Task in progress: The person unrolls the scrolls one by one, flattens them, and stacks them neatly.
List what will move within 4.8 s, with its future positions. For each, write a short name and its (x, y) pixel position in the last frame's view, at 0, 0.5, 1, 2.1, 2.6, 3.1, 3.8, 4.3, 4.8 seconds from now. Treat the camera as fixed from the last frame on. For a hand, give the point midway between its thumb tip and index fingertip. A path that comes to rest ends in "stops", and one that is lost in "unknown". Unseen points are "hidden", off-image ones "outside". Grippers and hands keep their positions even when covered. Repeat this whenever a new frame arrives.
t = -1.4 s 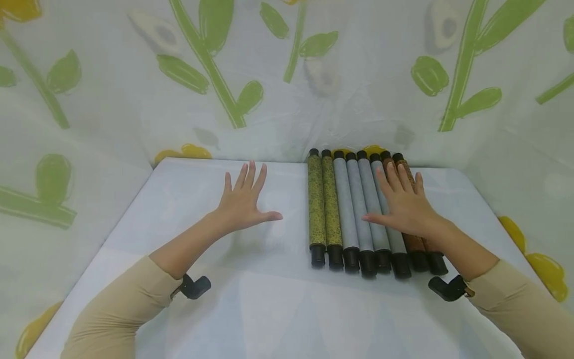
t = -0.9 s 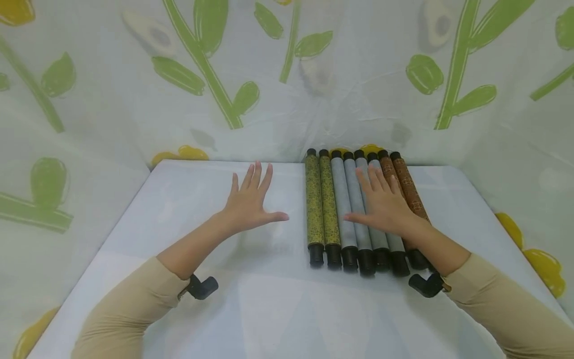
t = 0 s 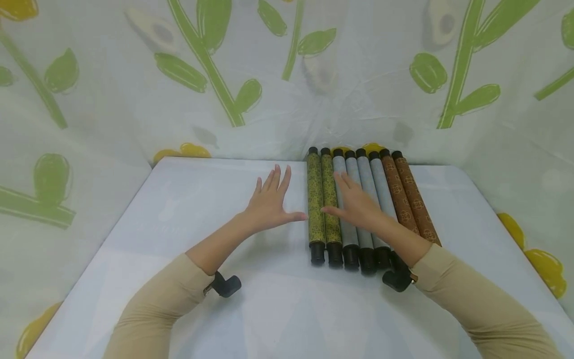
green patterned scroll: (323, 201) (323, 201) (323, 201) (321, 201) (318, 201) (310, 202) (295, 199) (275, 202) (259, 203)
left hand: (297, 191) (301, 195) (311, 198) (320, 202) (317, 198) (310, 199) (295, 199) (275, 203) (258, 204)
right hand: (327, 191) (323, 193) (319, 193) (319, 193) (318, 192) (307, 192) (286, 191) (266, 194) (250, 195)

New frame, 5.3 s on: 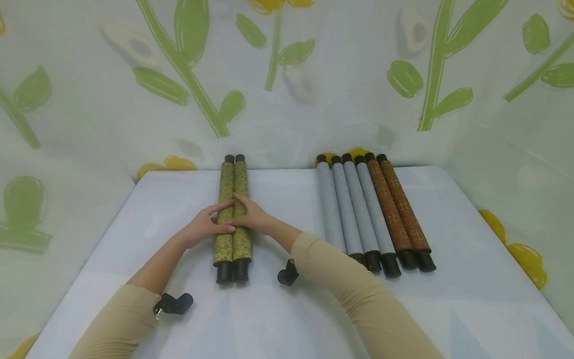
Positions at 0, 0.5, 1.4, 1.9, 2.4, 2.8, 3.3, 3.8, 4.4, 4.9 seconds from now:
left hand: (231, 214) (224, 213) (222, 214) (222, 215) (219, 217) (217, 217) (219, 219) (212, 218) (213, 221) (208, 220)
right hand: (227, 206) (223, 208) (232, 206) (231, 209) (240, 208) (238, 211) (244, 210) (252, 208) (254, 211) (260, 208)

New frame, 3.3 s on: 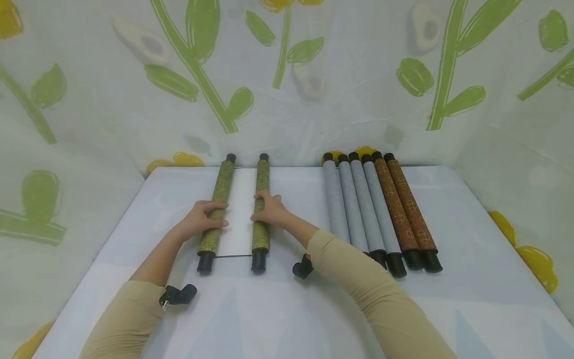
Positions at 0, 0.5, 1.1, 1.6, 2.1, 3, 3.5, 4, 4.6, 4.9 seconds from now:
left hand: (225, 214) (218, 214) (220, 216) (215, 215) (216, 214) (213, 215) (207, 213) (202, 211) (199, 212) (195, 212)
right hand: (251, 207) (258, 204) (260, 207) (266, 205) (265, 206) (269, 207) (274, 202) (277, 200) (280, 205) (282, 204)

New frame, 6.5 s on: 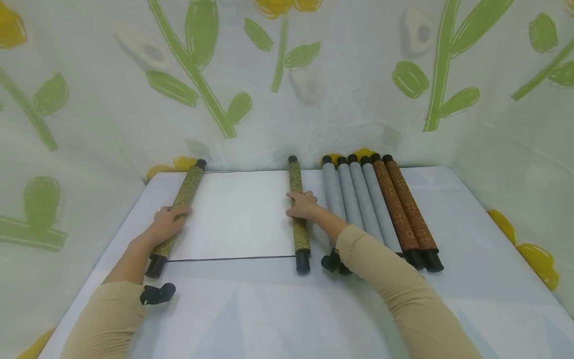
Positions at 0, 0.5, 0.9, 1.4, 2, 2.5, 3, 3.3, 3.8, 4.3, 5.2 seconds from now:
left hand: (183, 214) (182, 216) (178, 215) (171, 215) (167, 217) (159, 218) (156, 218) (155, 218) (147, 217) (142, 219) (136, 217)
right hand: (285, 204) (287, 207) (292, 205) (298, 202) (298, 206) (293, 206) (301, 203) (299, 206) (299, 204) (300, 206) (306, 201)

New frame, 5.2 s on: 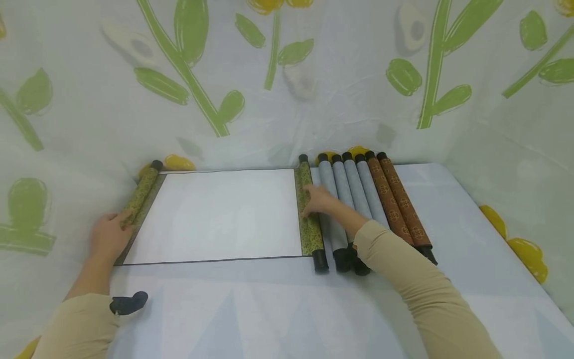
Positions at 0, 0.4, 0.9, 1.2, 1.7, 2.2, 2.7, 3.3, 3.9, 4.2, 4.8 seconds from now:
left hand: (127, 219) (135, 212) (150, 201) (159, 201) (177, 200) (192, 199) (209, 200) unknown
right hand: (301, 200) (302, 189) (306, 188) (311, 190) (327, 197) (337, 200) (335, 201) unknown

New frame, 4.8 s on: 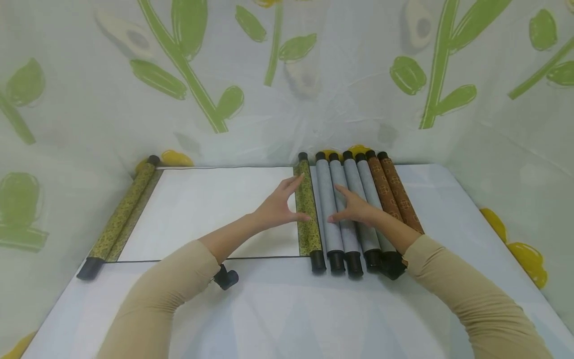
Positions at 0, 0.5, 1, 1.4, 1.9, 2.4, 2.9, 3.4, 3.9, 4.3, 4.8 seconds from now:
light gray scroll: (335, 207) (335, 207) (335, 207) (337, 208) (337, 206) (347, 198) (340, 205) (327, 209) (318, 210) (312, 208) (306, 209)
left hand: (306, 196) (328, 202) (338, 206) (346, 211) (345, 204) (351, 195) (349, 200) (338, 207) (325, 206) (313, 206) (303, 202)

